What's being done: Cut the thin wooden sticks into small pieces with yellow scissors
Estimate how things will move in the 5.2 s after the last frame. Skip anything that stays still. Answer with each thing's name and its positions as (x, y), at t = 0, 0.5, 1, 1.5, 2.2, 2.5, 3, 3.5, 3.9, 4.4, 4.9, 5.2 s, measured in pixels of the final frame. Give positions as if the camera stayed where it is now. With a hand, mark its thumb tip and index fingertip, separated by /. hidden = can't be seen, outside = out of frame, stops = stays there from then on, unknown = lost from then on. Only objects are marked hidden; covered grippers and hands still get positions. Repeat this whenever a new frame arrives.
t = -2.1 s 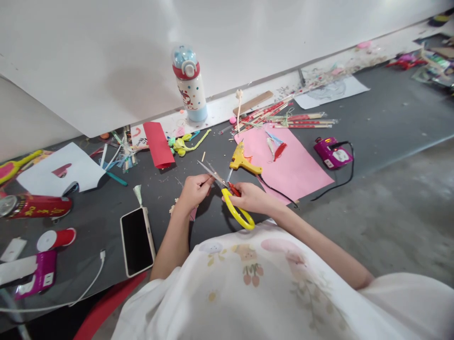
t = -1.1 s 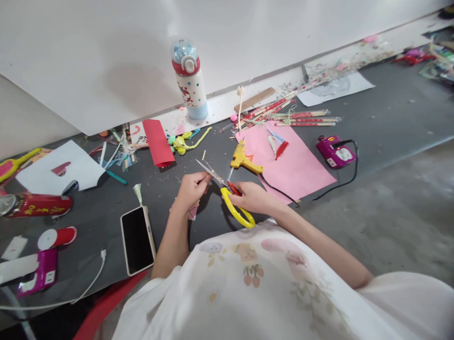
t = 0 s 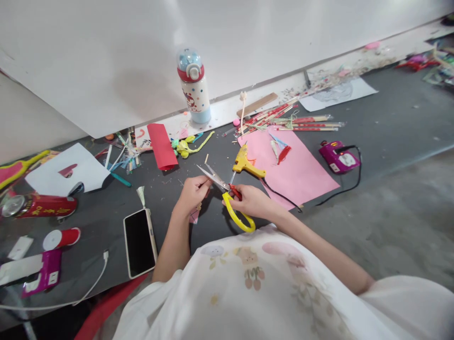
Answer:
left hand: (212, 180)/(207, 194) (212, 180)/(208, 194) (216, 182)/(215, 192) (215, 180)/(211, 193) (215, 179)/(211, 193) (214, 178)/(214, 187) (214, 179)/(215, 183) (213, 182)/(211, 190) (214, 183)/(211, 188) (214, 185)/(211, 190) (214, 185)/(212, 191) (216, 186)/(216, 191)
right hand: (229, 202)/(238, 202) (231, 202)/(241, 203) (229, 202)/(239, 202) (228, 202)/(239, 203) (232, 202)/(242, 203) (230, 199)/(240, 200) (229, 200)/(237, 199) (233, 204)/(235, 201) (236, 206)/(236, 203) (237, 207)/(236, 203) stops

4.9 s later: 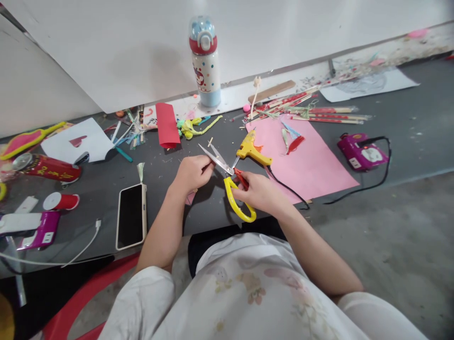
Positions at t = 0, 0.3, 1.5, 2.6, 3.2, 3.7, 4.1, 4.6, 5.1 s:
left hand: (212, 164)/(209, 171) (214, 165)/(214, 171) (214, 163)/(217, 170) (216, 164)/(218, 173) (216, 160)/(217, 170) (215, 163)/(210, 176) stops

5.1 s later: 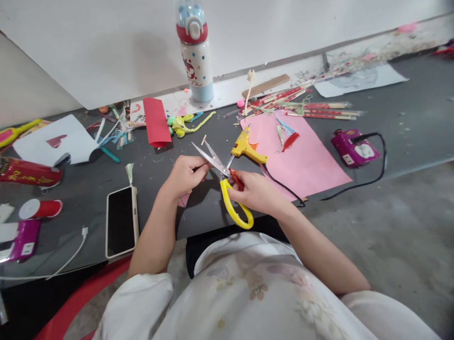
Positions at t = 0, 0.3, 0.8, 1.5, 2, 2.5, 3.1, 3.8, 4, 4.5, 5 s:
left hand: (208, 166)/(204, 179) (207, 163)/(202, 173) (206, 165)/(199, 175) (207, 163)/(201, 176) (207, 163)/(200, 177) (206, 164)/(202, 176) (206, 166)/(201, 178) (206, 158)/(204, 171) (207, 157)/(201, 172) (209, 163)/(202, 176) (208, 161)/(205, 173)
right hand: (227, 191)/(238, 191) (227, 189)/(237, 192) (227, 197)/(239, 195) (227, 197)/(235, 192) (220, 199)/(235, 191) (224, 196)/(234, 187) (219, 205)/(233, 186) (227, 189)/(235, 192) (225, 189)/(235, 192) (215, 197)/(234, 192) (223, 192)/(234, 190)

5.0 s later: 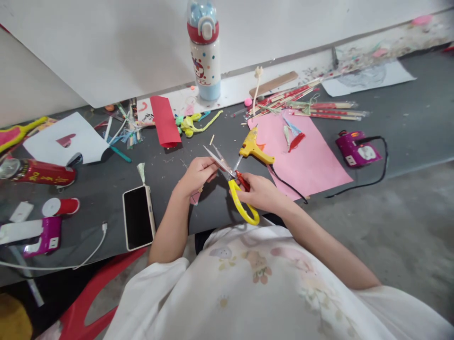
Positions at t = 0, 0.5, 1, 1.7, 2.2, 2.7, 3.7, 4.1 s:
yellow and red handled scissors: (234, 179) (236, 177) (236, 178) (239, 180) (244, 180) (245, 173) (247, 161) (242, 159)
thin wooden stick: (217, 164) (220, 159) (220, 164) (221, 159) (221, 160) (217, 157) (225, 162) (229, 167)
left hand: (220, 164)/(217, 174) (221, 162)/(220, 163) (223, 165)/(218, 178) (221, 160)/(221, 169) (223, 161)/(221, 171) (220, 159)/(220, 162) (228, 164)/(230, 172) (234, 168)/(233, 177)

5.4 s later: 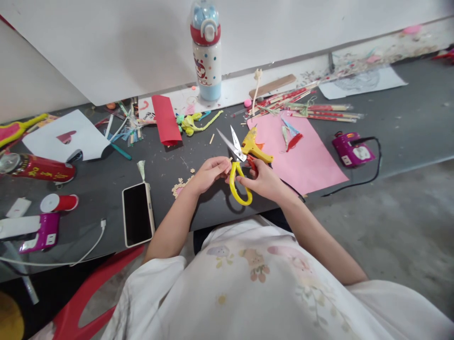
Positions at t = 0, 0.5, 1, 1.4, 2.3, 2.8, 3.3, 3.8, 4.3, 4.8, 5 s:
yellow and red handled scissors: (238, 161) (241, 163) (239, 171) (237, 172) (236, 175) (235, 174) (236, 161) (241, 157) (237, 163) stops
thin wooden stick: (228, 164) (230, 167) (220, 155) (220, 158) (220, 159) (218, 156) (219, 139) (221, 130) (216, 141) (214, 135) (213, 138)
left hand: (232, 162)/(226, 174) (234, 167)/(228, 179) (224, 153)/(224, 160) (227, 157)/(227, 164) (222, 161)/(226, 164) (221, 157)/(221, 163) (208, 146)/(210, 146) (245, 173)/(248, 159) (244, 179)/(246, 162) (249, 179)/(245, 163) (248, 179)/(244, 165)
right hand: (237, 179)/(243, 164) (241, 182)/(246, 168) (240, 191)/(241, 172) (238, 192)/(239, 172) (238, 190)/(241, 186) (237, 190)/(241, 189) (235, 175)/(233, 173) (235, 171)/(235, 169) (235, 178)/(237, 178) (236, 180)/(236, 179) (236, 180)/(237, 182)

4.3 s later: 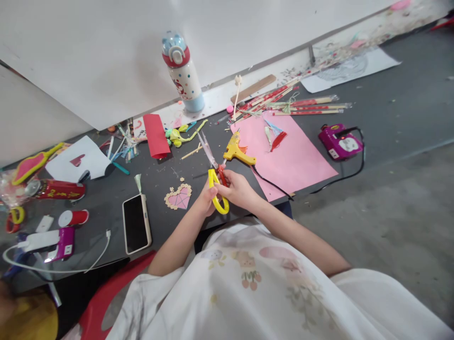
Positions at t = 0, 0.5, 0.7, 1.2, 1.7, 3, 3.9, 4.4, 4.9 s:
yellow and red handled scissors: (215, 171) (216, 171) (216, 171) (216, 171) (222, 177) (223, 185) (221, 183) (221, 171) (218, 171)
thin wooden stick: (192, 153) (190, 147) (191, 150) (187, 154) (194, 161) (198, 168) (195, 166) (194, 152) (193, 148)
left hand: (216, 187)/(226, 168) (222, 185)/(226, 169) (222, 185)/(226, 171) (209, 185)/(221, 170) (197, 164)/(198, 160) (197, 172)/(199, 177) (196, 168)/(196, 172) (226, 187)/(216, 167) (238, 195)/(219, 167)
right hand: (213, 185)/(218, 184) (217, 186)/(219, 185) (217, 187)/(219, 187) (218, 186)/(220, 182) (227, 191)/(228, 182) (226, 196)/(224, 199) (219, 193)/(229, 196) (214, 178)/(220, 184) (211, 183)/(217, 184)

